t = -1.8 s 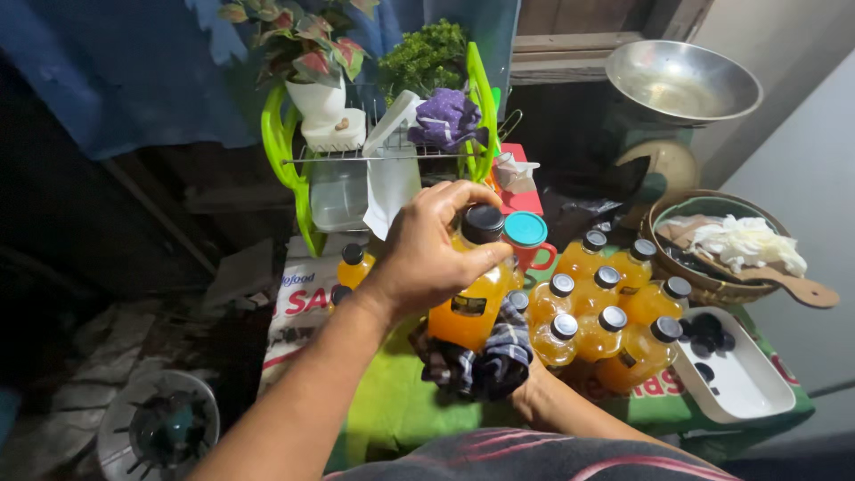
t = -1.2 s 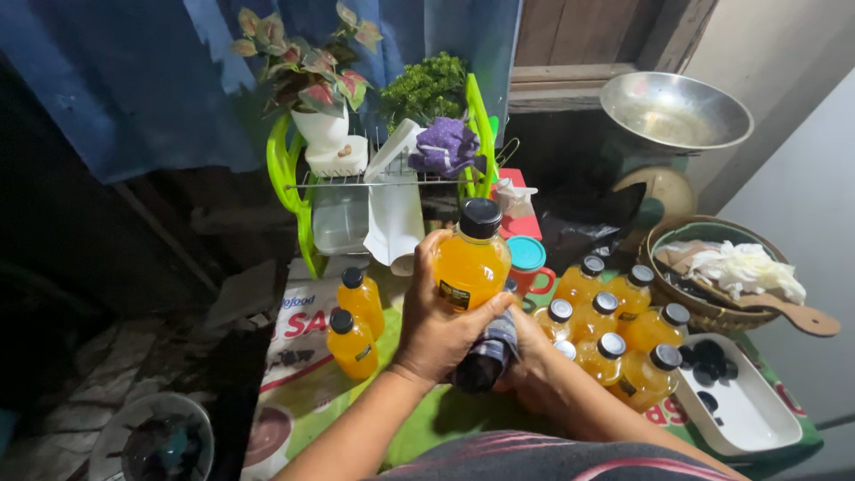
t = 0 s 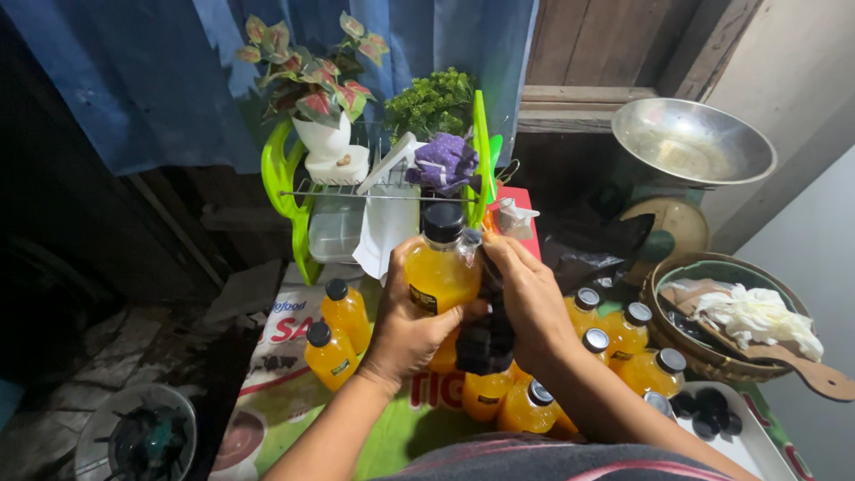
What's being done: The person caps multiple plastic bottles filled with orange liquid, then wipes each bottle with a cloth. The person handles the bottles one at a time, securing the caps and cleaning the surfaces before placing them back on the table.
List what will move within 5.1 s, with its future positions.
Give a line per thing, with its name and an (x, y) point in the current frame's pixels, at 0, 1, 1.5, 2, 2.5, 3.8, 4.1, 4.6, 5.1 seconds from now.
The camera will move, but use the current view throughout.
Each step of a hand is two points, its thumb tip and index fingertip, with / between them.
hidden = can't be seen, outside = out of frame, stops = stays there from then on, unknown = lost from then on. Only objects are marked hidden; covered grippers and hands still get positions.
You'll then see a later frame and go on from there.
orange juice bottle with black cap: (442, 277) (450, 270) (436, 257) (407, 279) (406, 301) (428, 296) (450, 274) (404, 287) (409, 308)
dark plaid cloth: (486, 327) (460, 376) (468, 357) (463, 355) (457, 344) (447, 402) (453, 378) (456, 367) (454, 322)
left hand: (478, 306)/(433, 239) (476, 301)/(455, 212) (486, 279)/(421, 223) (442, 287)/(400, 241) (437, 320)/(406, 263) (448, 321)/(435, 241) (463, 308)/(402, 234) (443, 296)/(394, 247) (431, 332)/(399, 263)
right hand: (494, 243)/(472, 237) (474, 287)/(431, 298) (491, 279)/(452, 277) (459, 287)/(446, 283) (455, 263)/(433, 268) (463, 299)/(418, 313) (489, 285)/(446, 284) (460, 303)/(442, 300) (448, 250)/(426, 250)

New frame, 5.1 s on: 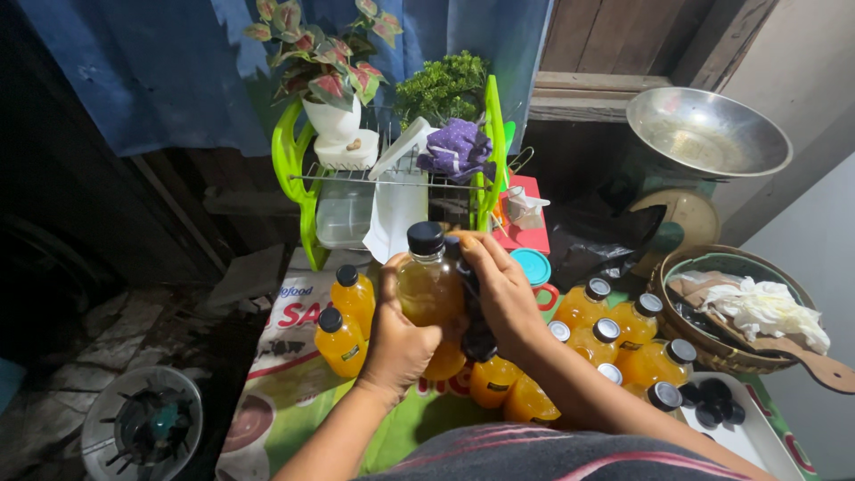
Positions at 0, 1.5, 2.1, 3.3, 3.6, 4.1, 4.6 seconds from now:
orange juice bottle with black cap: (430, 299) (394, 317) (405, 307) (401, 307) (392, 309) stops
orange juice bottle with black cap: hidden (451, 322) (451, 322) (451, 322) (457, 321) (451, 329) (429, 365)
dark plaid cloth: (474, 314) (473, 397) (504, 401) (497, 402) (501, 401) (502, 403) (495, 395)
left hand: (452, 324)/(418, 254) (425, 335)/(388, 284) (424, 332)/(388, 289) (417, 293)/(397, 277) (458, 306)/(451, 280) (461, 321)/(456, 299) (443, 332)/(434, 305)
right hand: (470, 241)/(445, 241) (445, 346)/(440, 355) (474, 347)/(473, 357) (476, 346)/(471, 363) (485, 346)/(476, 359) (489, 347)/(477, 356) (494, 324)/(481, 331)

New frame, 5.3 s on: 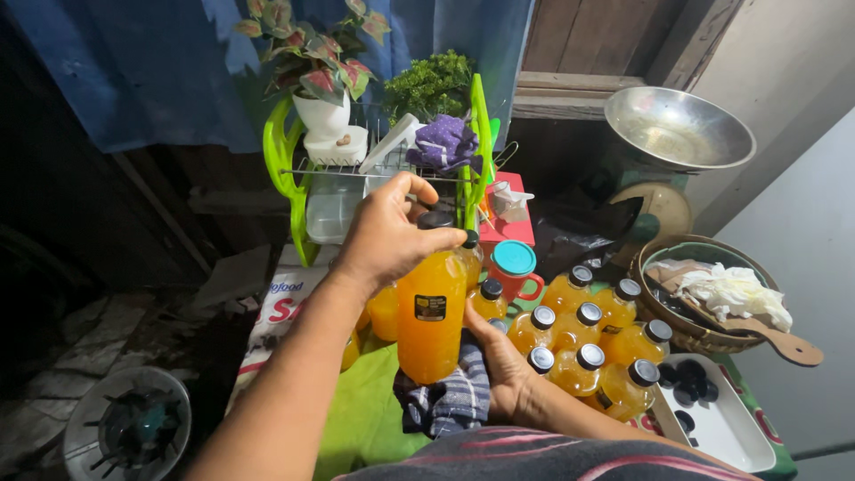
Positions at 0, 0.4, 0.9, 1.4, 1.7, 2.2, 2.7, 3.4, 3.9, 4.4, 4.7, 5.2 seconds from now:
orange juice bottle with black cap: (432, 305) (440, 295) (411, 300) (434, 310) (421, 294) (435, 306) (428, 289) (418, 282) (422, 301) (417, 302) (426, 310) (414, 303)
dark plaid cloth: (449, 397) (459, 392) (476, 361) (456, 290) (455, 315) (467, 299) (467, 287) (474, 288) (439, 299) (457, 293) (444, 262) (431, 301)
left hand: (464, 237)/(440, 203) (441, 249)/(457, 224) (402, 267)/(414, 251) (416, 256)/(446, 267) (405, 244)/(433, 252) (411, 249)/(450, 260) (396, 235)/(456, 249) (393, 227)/(439, 228) (397, 246)/(447, 268) (388, 249)/(436, 262) (397, 250)/(446, 264) (387, 247)/(438, 261)
right hand: (465, 302)/(423, 324) (460, 307)/(427, 324) (469, 282)/(451, 303) (425, 295)/(437, 243) (433, 295)/(440, 269) (454, 235)/(456, 230) (473, 255)/(457, 247) (497, 243)/(467, 268) (421, 327)/(420, 289) (443, 282)/(447, 270) (424, 275)/(435, 245) (413, 334)/(419, 288)

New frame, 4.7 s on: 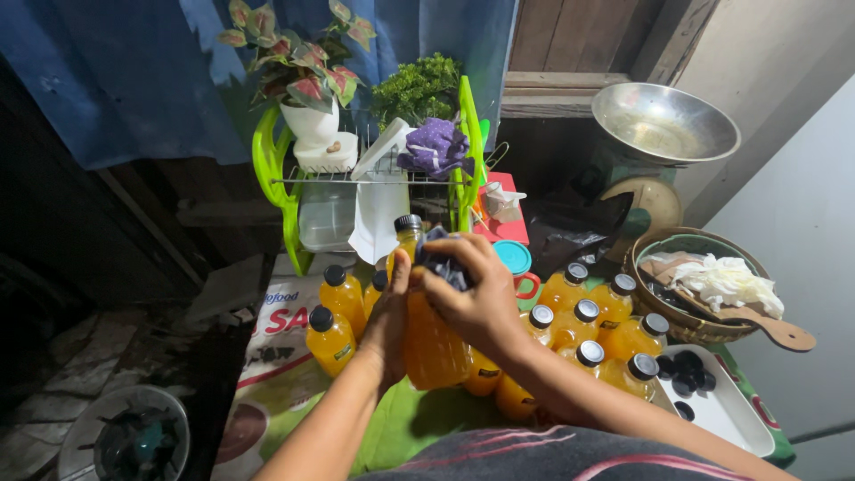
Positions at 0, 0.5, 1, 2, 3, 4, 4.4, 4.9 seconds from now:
orange juice bottle with black cap: (427, 311) (415, 305) (419, 308) (420, 289) (408, 289) (414, 306) (414, 304) (431, 290)
dark plaid cloth: (444, 263) (433, 302) (461, 301) (463, 356) (426, 282) (435, 240) (439, 276) (473, 290)
left hand: (395, 254)/(444, 266) (385, 250)/(436, 263) (387, 255)/(439, 264) (378, 232)/(435, 248) (373, 244)/(411, 245) (379, 257)/(430, 270) (382, 253)/(420, 253) (398, 240)/(441, 251)
right hand: (424, 277)/(434, 247) (416, 336)/(420, 289) (448, 264)/(444, 266) (459, 290)/(420, 319) (410, 318)/(413, 264) (411, 253)/(421, 223) (424, 301)/(431, 252) (464, 253)/(454, 256)

